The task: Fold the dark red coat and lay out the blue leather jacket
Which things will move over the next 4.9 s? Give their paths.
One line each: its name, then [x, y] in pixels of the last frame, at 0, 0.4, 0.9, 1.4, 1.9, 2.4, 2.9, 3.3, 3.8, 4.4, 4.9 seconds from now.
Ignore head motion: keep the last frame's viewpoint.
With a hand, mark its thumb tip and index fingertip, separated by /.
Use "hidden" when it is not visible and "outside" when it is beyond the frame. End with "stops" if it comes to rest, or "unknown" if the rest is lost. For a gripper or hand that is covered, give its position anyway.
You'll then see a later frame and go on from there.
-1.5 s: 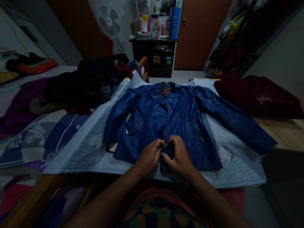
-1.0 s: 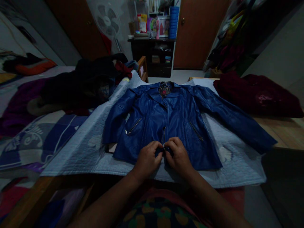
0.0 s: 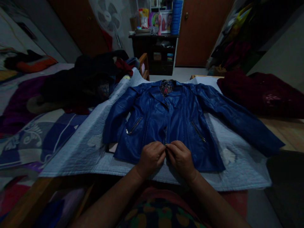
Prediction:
left hand: [165, 150]/[164, 154] [161, 152]/[164, 154] [164, 153]/[166, 152] [162, 150]/[163, 145] [166, 154]/[167, 147] [166, 155]/[167, 147] [166, 155]/[166, 147] [166, 155]/[166, 147] [165, 155]/[166, 147] [163, 159]/[165, 153] [167, 158]/[167, 147]
right hand: [169, 149]/[164, 148] [167, 153]/[165, 151] [168, 140]/[162, 138] [169, 145]/[164, 140] [171, 152]/[169, 150] [171, 151]/[171, 153] [169, 148]/[168, 149] [169, 147]/[168, 148] [169, 146]/[168, 148] [171, 151]/[170, 151] [169, 150]/[168, 153]

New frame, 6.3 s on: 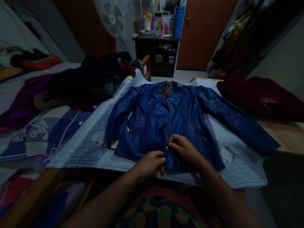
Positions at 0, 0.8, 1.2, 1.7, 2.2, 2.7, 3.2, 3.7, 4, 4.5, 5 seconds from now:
left hand: [166, 160]/[169, 163] [169, 149]/[172, 147] [170, 149]/[172, 154] [164, 153]/[169, 148] [167, 155]/[169, 156] [165, 154]/[169, 153] [167, 155]/[170, 155] [166, 154]/[169, 154] [164, 152]/[167, 152] [160, 155]/[170, 149] [164, 148]/[165, 149]
right hand: [169, 144]/[170, 146] [170, 144]/[171, 145] [172, 143]/[172, 144] [170, 144]/[171, 145] [169, 144]/[170, 146] [170, 144]/[170, 146] [169, 144]/[169, 145] [168, 144]/[169, 145] [170, 147]/[170, 149] [170, 154]/[169, 156] [170, 151]/[170, 153]

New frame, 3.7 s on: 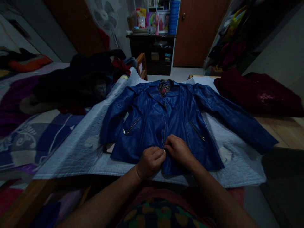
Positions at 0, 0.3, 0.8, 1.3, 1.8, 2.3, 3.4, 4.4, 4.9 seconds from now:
left hand: [163, 156]/[167, 156] [162, 154]/[165, 154] [158, 158]/[168, 151] [162, 150]/[163, 151] [161, 150]/[163, 151] [161, 148]/[161, 150] [165, 158]/[163, 142] [165, 160]/[164, 140] [165, 161]/[166, 145]
right hand: [166, 146]/[167, 147] [168, 149]/[168, 151] [168, 155]/[167, 157] [168, 153]/[168, 155] [165, 153]/[164, 153] [165, 155]/[165, 158] [169, 153]/[168, 155] [167, 149]/[166, 152] [167, 149]/[164, 150]

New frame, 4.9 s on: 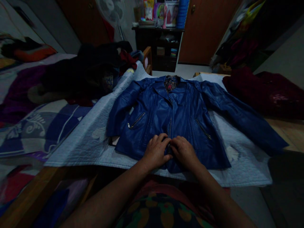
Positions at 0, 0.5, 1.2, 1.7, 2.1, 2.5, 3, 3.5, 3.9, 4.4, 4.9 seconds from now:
left hand: [170, 157]/[172, 141] [170, 157]/[172, 141] [170, 157]/[171, 142] [169, 156]/[172, 141] [164, 153]/[166, 144] [164, 158]/[167, 153] [166, 154]/[170, 152] stops
right hand: [173, 145]/[170, 146] [174, 145]/[170, 147] [172, 145]/[171, 146] [172, 151]/[171, 152] stops

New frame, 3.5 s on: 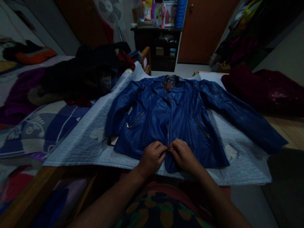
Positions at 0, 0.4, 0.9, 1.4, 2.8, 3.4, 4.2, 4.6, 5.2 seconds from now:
left hand: [165, 151]/[167, 152] [165, 150]/[167, 150] [164, 151]/[166, 152] [164, 152]/[166, 152] [164, 153]/[168, 152] [164, 154]/[168, 150] [162, 153]/[167, 150] [163, 152]/[170, 147] [163, 151]/[170, 146]

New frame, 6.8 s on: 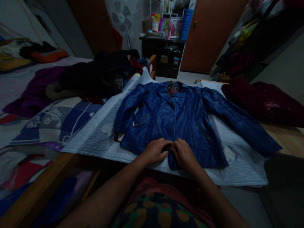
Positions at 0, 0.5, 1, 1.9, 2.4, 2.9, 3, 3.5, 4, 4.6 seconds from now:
left hand: [167, 152]/[173, 145] [165, 151]/[169, 150] [169, 148]/[171, 150] [163, 148]/[168, 147] [165, 146]/[171, 146] [168, 149]/[171, 147] [168, 148]/[172, 147] stops

